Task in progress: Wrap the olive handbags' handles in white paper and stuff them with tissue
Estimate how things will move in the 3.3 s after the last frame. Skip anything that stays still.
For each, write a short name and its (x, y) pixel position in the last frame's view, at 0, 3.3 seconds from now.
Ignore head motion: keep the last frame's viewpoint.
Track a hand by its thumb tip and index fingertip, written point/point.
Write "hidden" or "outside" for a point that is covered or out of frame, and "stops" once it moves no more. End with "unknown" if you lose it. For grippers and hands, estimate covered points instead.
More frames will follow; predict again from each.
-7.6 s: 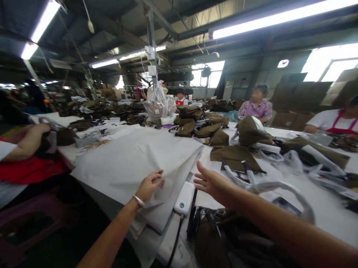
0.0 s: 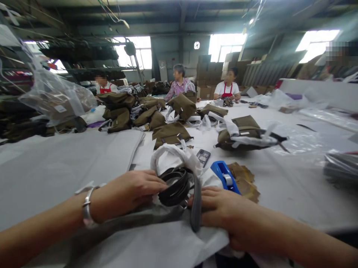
olive handbag with white-wrapped handles: (176, 208) (165, 197)
white tissue sheet: (157, 238) (173, 208)
coiled black strap: (175, 187) (159, 180)
left hand: (159, 193)/(171, 201) (155, 198)/(164, 207)
right hand: (211, 239)/(193, 232) (175, 175)/(167, 170)

